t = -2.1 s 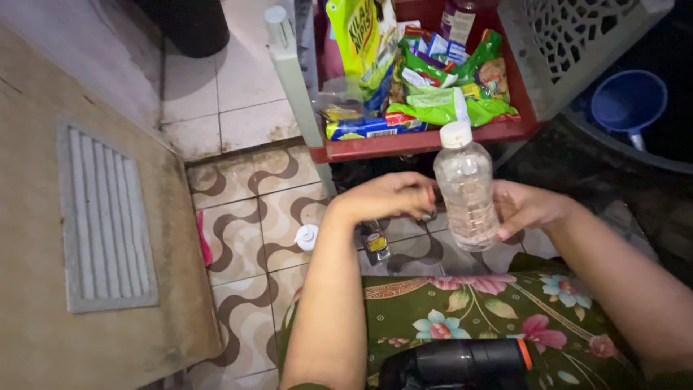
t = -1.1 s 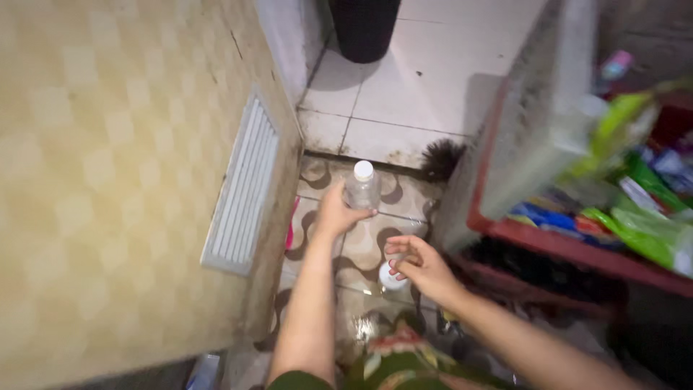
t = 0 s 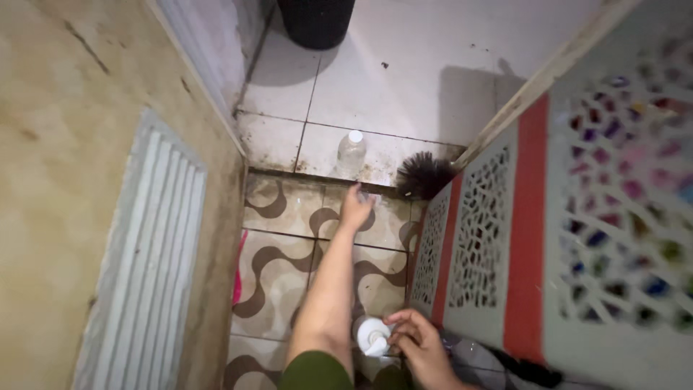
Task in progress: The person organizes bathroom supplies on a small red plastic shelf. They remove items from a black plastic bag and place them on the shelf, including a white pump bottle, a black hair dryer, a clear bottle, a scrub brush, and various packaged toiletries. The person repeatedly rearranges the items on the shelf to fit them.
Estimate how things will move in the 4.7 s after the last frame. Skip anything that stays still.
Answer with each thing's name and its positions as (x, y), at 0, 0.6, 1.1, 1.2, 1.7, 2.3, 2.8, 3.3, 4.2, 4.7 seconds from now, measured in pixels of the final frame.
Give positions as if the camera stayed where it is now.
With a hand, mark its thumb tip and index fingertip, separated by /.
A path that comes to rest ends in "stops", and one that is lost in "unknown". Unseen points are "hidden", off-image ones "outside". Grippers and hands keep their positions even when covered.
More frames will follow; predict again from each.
small black plastic bag: hidden outside (565, 354) (546, 339) (516, 335) outside outside stops
crumpled black plastic bag: hidden outside outside outside outside outside (545, 383) outside outside outside
left hand: (373, 199)/(358, 184) outside/(460, 373) outside outside outside/(511, 360) outside/(520, 357) outside/(492, 365) outside outside/(486, 348) outside/(490, 351)
right hand: (396, 334)/(391, 319) outside (533, 347)/(589, 307) (513, 334)/(554, 297) (530, 337)/(531, 309) outside (544, 336)/(592, 308) outside (547, 310)/(561, 292) (539, 279)/(548, 269)

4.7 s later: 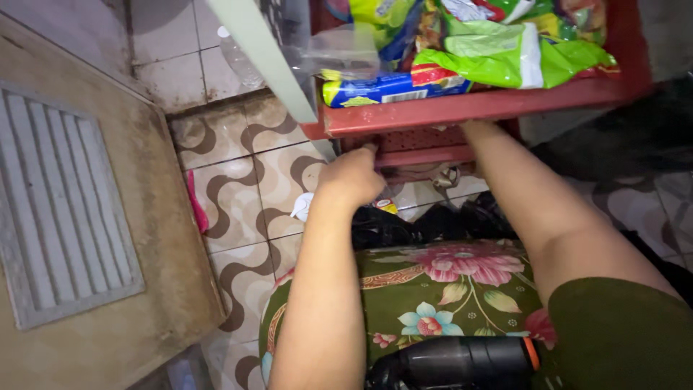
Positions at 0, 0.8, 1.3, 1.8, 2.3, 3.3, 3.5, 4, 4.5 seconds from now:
large black plastic bag: hidden (471, 151) (511, 171) (550, 201) (576, 216) stops
dark green scrub brush: hidden hidden hidden (369, 132) (358, 135) (509, 184) (522, 196) (468, 200) (468, 200)
green plastic bag of sachets: (509, 43) (509, 43) (509, 43) (509, 43) (509, 43) (509, 43) (509, 43) outside (485, 0)
left hand: (373, 179)/(371, 150) (375, 162)/(371, 137) (366, 170)/(369, 136) (361, 167)/(359, 136) (345, 168)/(346, 150) (378, 172)/(385, 147) (396, 177)/(405, 151) (437, 144)/(451, 112) (434, 145)/(446, 117)
right hand: (436, 86)/(442, 73) (512, 168)/(508, 163) (589, 175)/(584, 173) (583, 178)/(584, 177) (352, 139)/(369, 106) (558, 205)/(537, 173) (571, 204)/(549, 180) (512, 83)/(531, 13) (478, 52)/outside

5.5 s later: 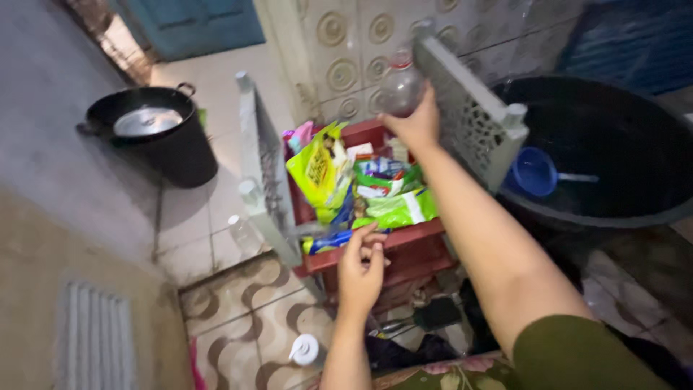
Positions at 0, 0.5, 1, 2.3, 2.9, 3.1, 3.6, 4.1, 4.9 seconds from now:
clear bottle of red liquid: (401, 97) (473, 79) outside hidden hidden hidden hidden hidden hidden
green plastic bag of sachets: (392, 193) (392, 193) (392, 193) (392, 193) (390, 190) (392, 176) (397, 190) (395, 201) (390, 185)
left hand: (380, 245)/(377, 225) (410, 252)/(410, 232) (598, 320)/(598, 296) (555, 283)/(568, 264) (360, 248)/(359, 223) (363, 253)/(361, 227) (383, 243)/(374, 217) (380, 243)/(361, 211) (383, 224)/(351, 192)
right hand: (381, 116)/(429, 77) (421, 123)/(487, 65) (649, 275)/outside (601, 296)/(610, 288) (397, 200)/(383, 168) (407, 166)/(396, 147) (397, 244)/(386, 215) (406, 260)/(394, 236) (421, 171)/(412, 131)

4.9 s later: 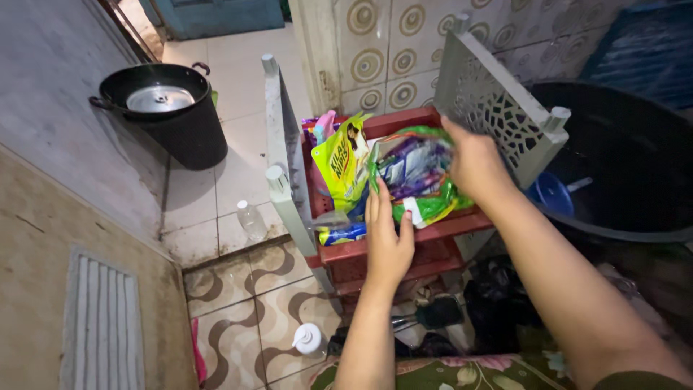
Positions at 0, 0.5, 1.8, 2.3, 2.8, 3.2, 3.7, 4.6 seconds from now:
green plastic bag of sachets: (417, 175) (422, 190) (429, 172) stops
yellow-green Kilau Nipis pouch: (342, 163) (342, 163) hidden (425, 66) (418, 90) (432, 96) stops
clear packet with yellow label: (330, 220) (330, 220) (330, 220) (330, 220) (330, 220) (330, 220) (344, 172) (425, 285)
left hand: (408, 214)/(379, 180) (409, 229)/(395, 197) (391, 229)/(386, 204) (391, 230)/(386, 205) (391, 231)/(385, 205) (391, 232)/(391, 224) (384, 241)/(385, 232) (414, 283)/(409, 272)
right hand: (449, 163)/(445, 122) (463, 181)/(448, 155) unknown

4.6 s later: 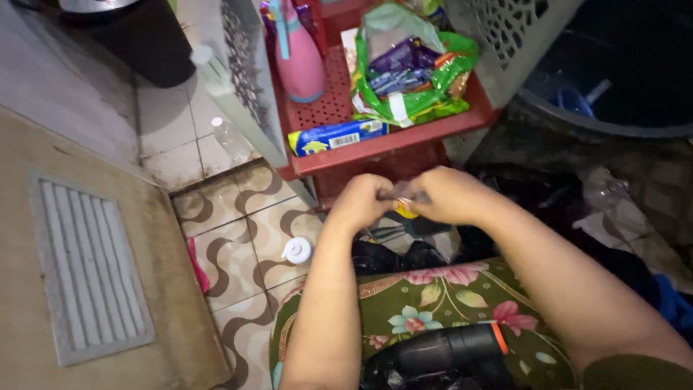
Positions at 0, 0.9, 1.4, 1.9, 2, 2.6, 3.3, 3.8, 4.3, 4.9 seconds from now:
clear packet with yellow label: (404, 204) hidden hidden hidden hidden hidden hidden hidden hidden (422, 157)
long blue box: (338, 138) (338, 138) (338, 138) (324, 137) (321, 139) (338, 107) (327, 147) (336, 138) stops
pink spray bottle: (298, 56) (298, 56) (298, 56) (298, 56) (298, 56) (298, 56) (298, 56) (293, 69) (301, 83) (298, 92)
left hand: (396, 204)/(390, 194) (389, 213)/(373, 181) (393, 210)/(379, 187) (349, 184)/(344, 197) (347, 184)/(344, 196) (343, 184)/(341, 197) (344, 186)/(343, 199) (318, 148)/(312, 130) (314, 140)/(277, 108) (323, 135)/(293, 106)
right hand: (410, 210)/(410, 199) (426, 143)/(423, 131) (418, 151)/(417, 144) (332, 136)/(322, 107) (326, 140)/(325, 120) (338, 109)/(333, 96) (346, 150)/(334, 142) (301, 74)/(314, 17) (300, 99)/(304, 66) (342, 86)/(294, 7)

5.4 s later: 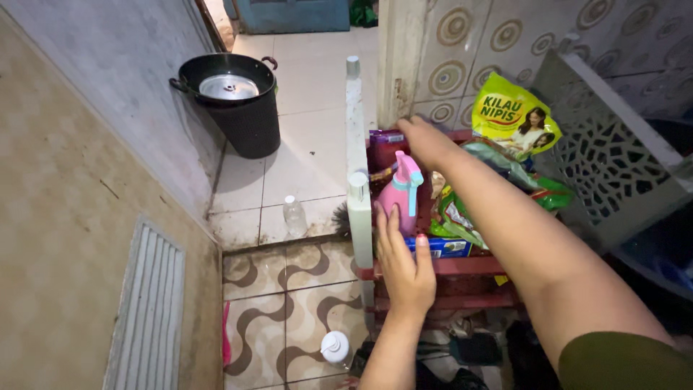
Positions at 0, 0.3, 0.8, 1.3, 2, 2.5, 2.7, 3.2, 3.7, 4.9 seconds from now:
red sachet: (390, 145) (396, 134) (459, 51) (332, 100) hidden hidden hidden hidden hidden hidden
purple sachet: (384, 139) (384, 139) (384, 139) (384, 139) (391, 148) (400, 142) (439, 99) (434, 228) (405, 226) (477, 221)
purple sachet: (387, 188) (387, 188) (387, 188) (387, 188) (387, 188) (387, 188) (387, 188) (387, 188) (388, 186) (507, 190)
left hand: (422, 237)/(392, 208) (423, 238)/(394, 208) (417, 237)/(389, 206) (418, 238)/(392, 209) (419, 241)/(393, 210) (419, 237)/(393, 207) (438, 242)/(403, 207) (444, 249)/(430, 239) (409, 246)/(398, 234) (480, 253)/(467, 225)
right hand: (403, 153)/(396, 129) (409, 140)/(406, 123) (473, 21)/(468, 23) (372, 55)/(362, 28) (393, 149)/(399, 107) (409, 139)/(406, 127) (450, 103)/(454, 85) (455, 169)/(433, 160) (399, 175)/(400, 164) (514, 205)/(530, 172)

